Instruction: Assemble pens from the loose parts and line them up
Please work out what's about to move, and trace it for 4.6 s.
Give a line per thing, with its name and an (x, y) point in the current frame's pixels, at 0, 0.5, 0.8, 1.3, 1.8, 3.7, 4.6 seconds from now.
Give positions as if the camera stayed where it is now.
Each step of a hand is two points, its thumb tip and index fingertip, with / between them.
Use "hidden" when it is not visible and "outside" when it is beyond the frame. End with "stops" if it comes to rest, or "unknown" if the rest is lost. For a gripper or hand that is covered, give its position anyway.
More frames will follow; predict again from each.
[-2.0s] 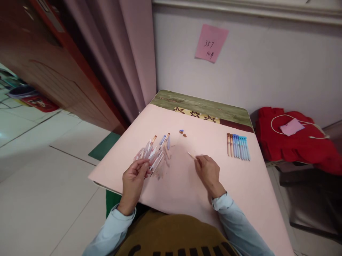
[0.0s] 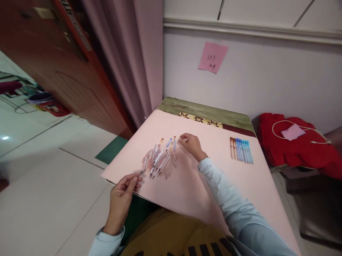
peach upper pen barrel with brown end: (175, 142) (175, 140) (170, 174) (162, 177) (161, 171) (153, 176) (158, 175)
left hand: (139, 178)/(138, 176) (125, 186)/(125, 184) (164, 173)/(165, 174) (161, 172)/(162, 172) (159, 166)/(160, 166) (150, 171)/(152, 170) (155, 170)/(157, 169)
right hand: (180, 141)/(181, 138) (174, 144)/(175, 133) (174, 182)/(170, 160) (190, 155)/(189, 156) (203, 153)/(204, 156) (159, 145)/(162, 143) (184, 155)/(180, 153)

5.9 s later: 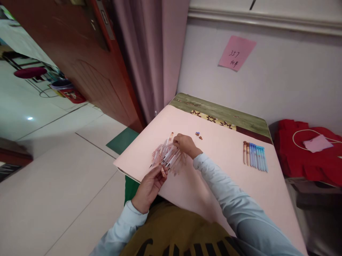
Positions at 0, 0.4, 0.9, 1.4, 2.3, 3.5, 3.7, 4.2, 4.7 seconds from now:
peach upper pen barrel with brown end: (164, 171) (164, 172) (167, 163) (180, 154) (183, 166) (180, 161) (177, 160) (178, 157) (177, 161)
left hand: (162, 167)/(163, 166) (163, 167)/(164, 166) (165, 160)/(166, 158) (176, 152)/(177, 149) (182, 162)/(181, 160) (178, 159)/(178, 154) (174, 158)/(175, 153) (176, 156)/(176, 151) (174, 159)/(175, 155)
right hand: (176, 143)/(174, 144) (175, 147)/(175, 148) (188, 142)/(184, 137) (187, 157)/(184, 155) (188, 169)/(182, 163) (201, 146)/(198, 146) (198, 145)/(197, 146) (193, 150)/(191, 150) (199, 151)/(198, 154)

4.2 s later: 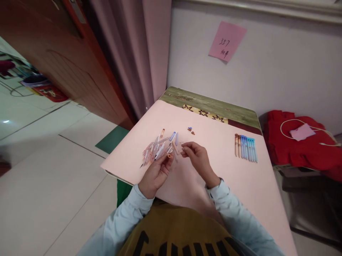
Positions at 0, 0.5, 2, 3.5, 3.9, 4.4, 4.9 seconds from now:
peach lower pen barrel: hidden hidden hidden hidden hidden (197, 163) (189, 165)
left hand: (167, 155)/(167, 150) (165, 157)/(166, 154) (172, 157)/(171, 157) (171, 158)/(171, 154) (171, 159)/(171, 154) (166, 157)/(166, 152) (172, 156)/(172, 154)
right hand: (184, 147)/(182, 147) (191, 147)/(191, 150) (179, 163)/(177, 163) (178, 161)/(175, 159) (176, 163)/(172, 160) (202, 166)/(202, 165) (196, 169)/(193, 166)

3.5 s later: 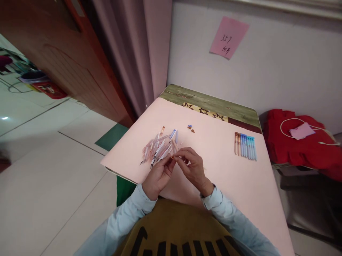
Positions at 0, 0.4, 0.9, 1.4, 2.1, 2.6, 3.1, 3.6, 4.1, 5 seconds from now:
peach lower pen barrel: hidden hidden (196, 161) (188, 162) (193, 165) (190, 166) (193, 174) (192, 184) (196, 191) (190, 197)
peach upper pen barrel with brown end: (172, 156) (171, 157) (167, 154) (173, 156) (175, 154) (177, 157) (174, 160) (175, 169) (182, 175) (183, 176)
left hand: (170, 155)/(170, 152) (170, 156)/(170, 151) (165, 154)/(165, 149) (172, 154)/(171, 151) (175, 152)/(172, 152) (179, 156)/(175, 156) (179, 162)/(173, 157) (181, 173)/(174, 165) (189, 182)/(185, 177) (192, 188)/(188, 187)
right hand: (177, 158)/(174, 156) (176, 160)/(171, 157) (201, 164)/(201, 162) (195, 166)/(192, 163) (192, 165)/(192, 164) (192, 166)/(192, 169) (192, 175)/(193, 172) (192, 187)/(193, 187) (198, 195)/(199, 196) (188, 202)/(190, 199)

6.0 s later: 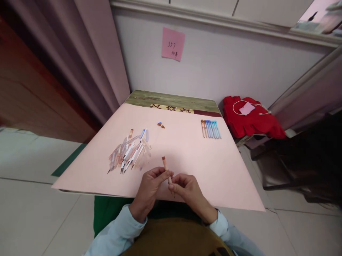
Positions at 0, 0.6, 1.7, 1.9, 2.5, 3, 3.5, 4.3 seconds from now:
peach lower pen barrel: (171, 184) (173, 158) (158, 157) (158, 159) (159, 164) (159, 169) (158, 160) (190, 130)
peach upper pen barrel with brown end: (165, 165) (167, 145) (161, 143) (162, 145) (163, 148) (162, 149) (152, 144) (189, 122)
small brown pen topper: (163, 127) (163, 127) (167, 133) (167, 136) (165, 141) (164, 141) (150, 135) (188, 115)
left hand: (172, 172)/(171, 173) (172, 152)/(171, 154) (162, 152)/(163, 154) (164, 153)/(165, 155) (163, 156)/(164, 157) (164, 156)/(166, 158) (158, 150)/(157, 150) (164, 159)/(164, 157)
right hand: (169, 186)/(171, 187) (175, 163)/(176, 164) (168, 133)/(167, 133) (168, 134)/(167, 134) (167, 139)/(165, 139) (166, 139)/(163, 140) (165, 148)/(166, 150) (191, 134)/(191, 136)

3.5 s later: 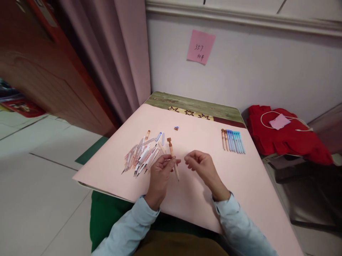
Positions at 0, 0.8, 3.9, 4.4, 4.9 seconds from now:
peach lower pen barrel: (176, 171) (210, 139) (221, 143) stops
peach upper pen barrel with brown end: (172, 152) (210, 130) (220, 135) stops
small brown pen topper: (169, 141) (210, 122) (220, 129) stops
left hand: (177, 158)/(175, 158) (181, 168)/(180, 165) unknown
right hand: (184, 157)/(184, 159) (211, 143)/(211, 145) (188, 148)/(187, 150) (187, 148)/(186, 151) (162, 148)/(164, 149)

